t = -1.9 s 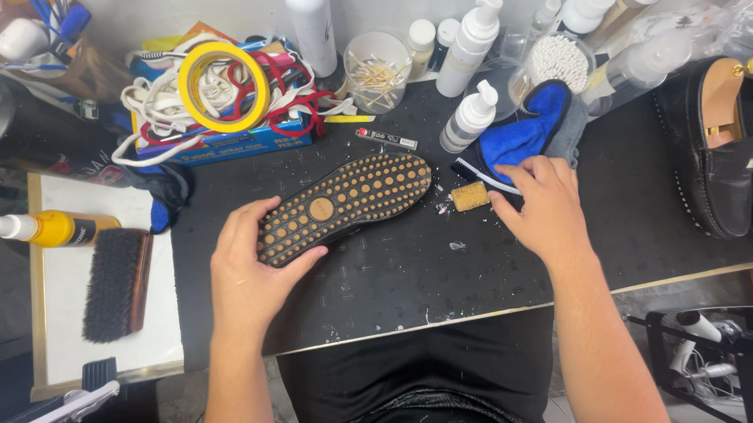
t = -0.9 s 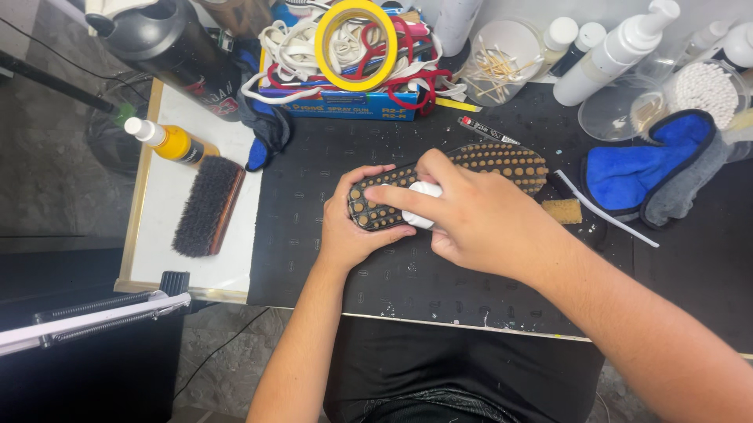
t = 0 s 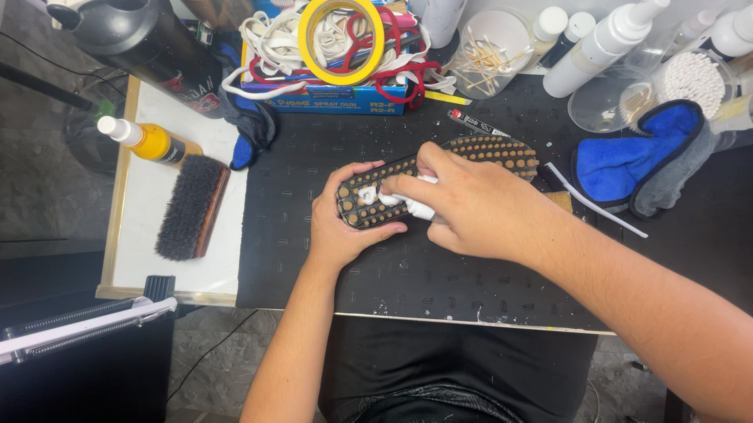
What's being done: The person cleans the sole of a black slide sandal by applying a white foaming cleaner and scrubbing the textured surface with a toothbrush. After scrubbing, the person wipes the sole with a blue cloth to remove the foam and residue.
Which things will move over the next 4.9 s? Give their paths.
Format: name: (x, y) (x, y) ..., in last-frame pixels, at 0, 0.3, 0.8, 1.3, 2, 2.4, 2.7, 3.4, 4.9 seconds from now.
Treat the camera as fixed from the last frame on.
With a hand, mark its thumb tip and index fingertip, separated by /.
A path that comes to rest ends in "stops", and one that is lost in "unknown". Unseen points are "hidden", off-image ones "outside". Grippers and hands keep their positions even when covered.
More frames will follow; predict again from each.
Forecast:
black shoe with tan studded sole: (426, 176) (426, 185) (417, 188) (425, 182) (447, 179) stops
small foam cleaner pump bottle: (424, 202) (469, 194) (445, 193) (470, 190) (538, 181) (554, 182) (563, 184) (524, 210) (511, 161)
right hand: (440, 226)/(389, 189) (467, 212)/(407, 159) (452, 214)/(400, 165) (475, 211)/(432, 156) (532, 199)/(518, 145) (543, 200)/(537, 146) (546, 200)/(550, 144) (510, 226)/(520, 165) (509, 183)/(487, 133)

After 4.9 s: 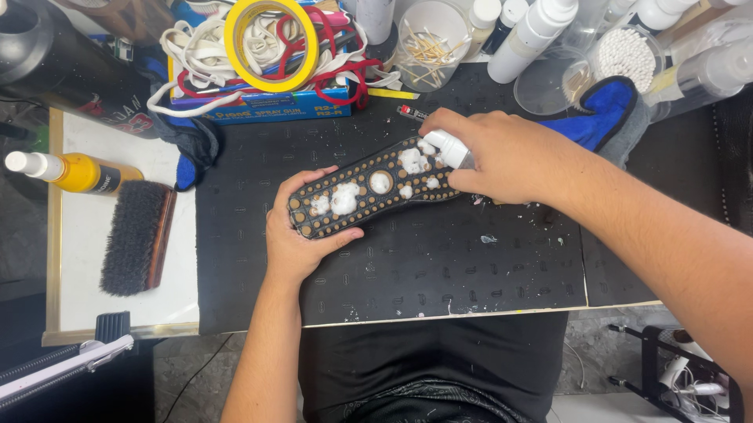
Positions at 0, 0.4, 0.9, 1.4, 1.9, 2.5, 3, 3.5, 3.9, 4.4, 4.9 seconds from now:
black shoe with tan studded sole: (391, 181) (394, 181) (391, 181) (391, 181) (391, 179) (373, 185) (380, 182) stops
white toothbrush: (548, 188) (548, 188) (548, 188) (548, 188) (548, 188) (548, 188) (548, 188) (548, 188) (545, 179) (541, 196) (486, 199)
small foam cleaner pump bottle: (456, 154) (479, 147) (509, 155) (490, 201) (433, 223) (404, 193) (532, 120) (500, 103) stops
left hand: (365, 234)/(322, 174) (365, 234)/(322, 174) (364, 233)/(320, 173) (364, 234)/(322, 173) (365, 234)/(322, 173) (363, 234)/(319, 174) (352, 233)/(301, 174) (341, 239)/(305, 177) (335, 238)/(303, 175) (366, 227)/(336, 157) (372, 225)/(338, 164)
right hand: (453, 178)/(425, 129) (474, 175)/(456, 125) (497, 182)/(487, 124) (472, 218)/(481, 165) (424, 238)/(427, 185) (400, 215)/(387, 158) (506, 133)/(575, 58) (482, 131)/(551, 32) (541, 190)/(545, 177) (526, 203)/(532, 194) (489, 211)/(492, 204)

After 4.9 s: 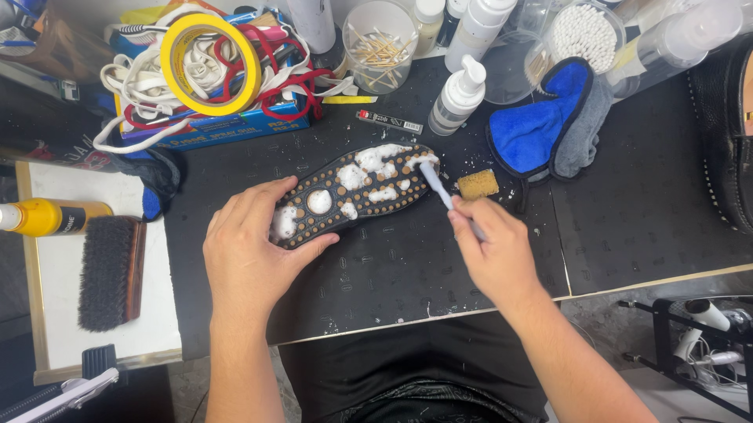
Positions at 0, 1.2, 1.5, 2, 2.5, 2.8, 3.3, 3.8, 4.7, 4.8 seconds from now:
black shoe with tan studded sole: (335, 196) (333, 197) (334, 195) (333, 195) (332, 197) (340, 204) stops
white toothbrush: (449, 203) (423, 216) (442, 205) (425, 223) (445, 185) (425, 183) (441, 162) (387, 195) (371, 192) (407, 165)
left hand: (335, 241)/(291, 183) (337, 240)/(287, 186) (338, 239)/(287, 186) (337, 242)/(287, 188) (340, 243)/(287, 192) (345, 251)/(293, 201) (352, 254)/(299, 206) stops
right hand: (458, 213)/(461, 205) (425, 224)/(427, 221) (437, 219)/(440, 216) (431, 225)/(434, 224) (455, 199)/(457, 192) (435, 190)/(441, 184) (442, 174)/(447, 170) (403, 193)/(409, 190) (392, 197)/(396, 191) (410, 181)/(414, 174)

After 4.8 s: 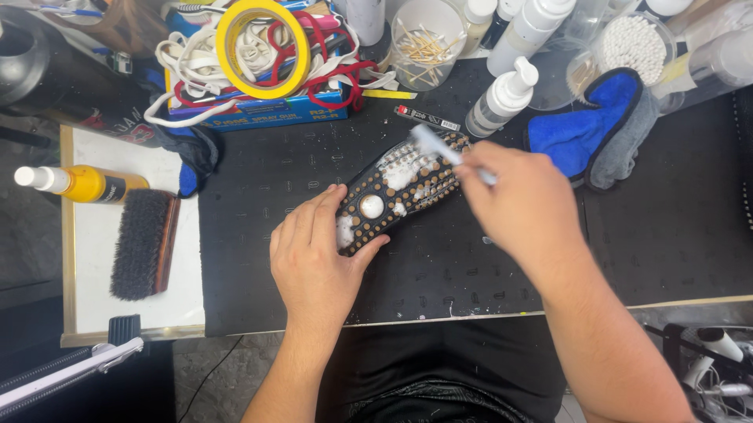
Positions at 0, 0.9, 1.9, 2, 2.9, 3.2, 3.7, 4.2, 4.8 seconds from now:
white toothbrush: (455, 157) (442, 173) (465, 209) (477, 200) (443, 201) (451, 207) (446, 199) (465, 195) (442, 195)
right hand: (453, 175)/(456, 169) (461, 182)/(465, 180) (473, 214)/(477, 211) (479, 213)/(481, 208) (456, 207)/(458, 197) (462, 217)/(462, 204) (453, 214)/(458, 211) (474, 211)/(469, 196) (454, 211)/(464, 198)

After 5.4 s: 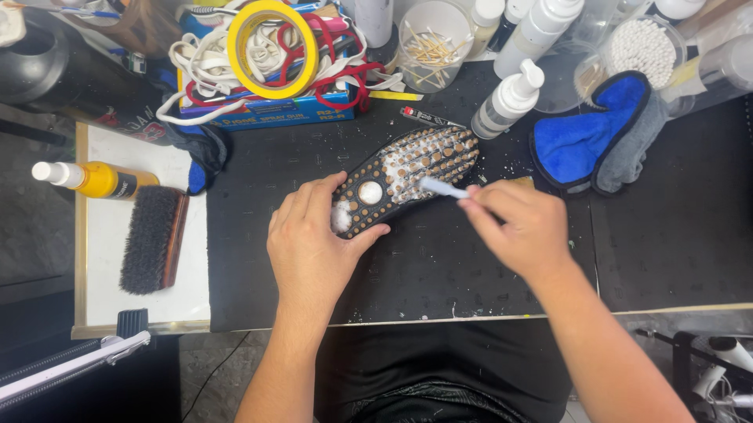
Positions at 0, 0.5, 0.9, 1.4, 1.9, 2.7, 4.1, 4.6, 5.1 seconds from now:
white toothbrush: (462, 195) (455, 204) (482, 191) (479, 181) (493, 169) (505, 173) (495, 157) (464, 168) (430, 177)
left hand: (386, 232)/(340, 178) (386, 227)/(343, 173) (388, 229)/(342, 174) (387, 230)/(342, 177) (389, 232)/(343, 179) (390, 230)/(347, 174) (393, 233)/(353, 177) (367, 250)/(296, 187) (365, 252)/(319, 208)
right hand: (460, 203)/(468, 199) (460, 217)/(466, 217) (483, 196)/(487, 194) (475, 189)/(480, 191) (488, 179)/(496, 186) (504, 178)/(511, 181) (490, 168)/(496, 175) (467, 176)/(476, 177) (427, 184)/(434, 182)

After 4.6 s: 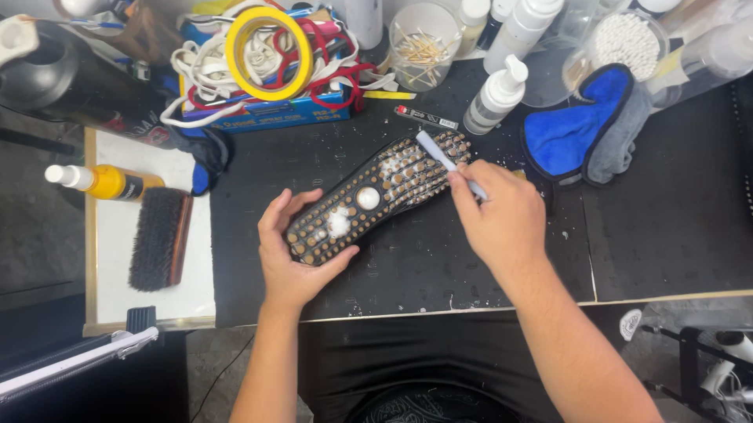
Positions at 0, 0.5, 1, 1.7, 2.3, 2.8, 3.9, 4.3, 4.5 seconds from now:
white toothbrush: (451, 167) (400, 183) (375, 198) (374, 195) (377, 194) (453, 178) (462, 216) stops
small foam cleaner pump bottle: (494, 99) (494, 99) (494, 99) (494, 99) (494, 99) (494, 99) (494, 99) (493, 107) (417, 186)
left hand: (359, 248)/(289, 187) (357, 251)/(312, 208) (365, 263)/(319, 218) (364, 253)/(323, 219) (365, 249)/(330, 216) (372, 259)/(326, 211) (367, 249)/(316, 205) stops
right hand: (454, 175)/(463, 176) (415, 183)/(422, 181) (418, 194)/(430, 201) (419, 206)/(427, 207) (411, 201)/(431, 213) (477, 197)/(483, 185) (480, 137)/(544, 83) (468, 126)/(509, 80) (420, 212)/(402, 144)

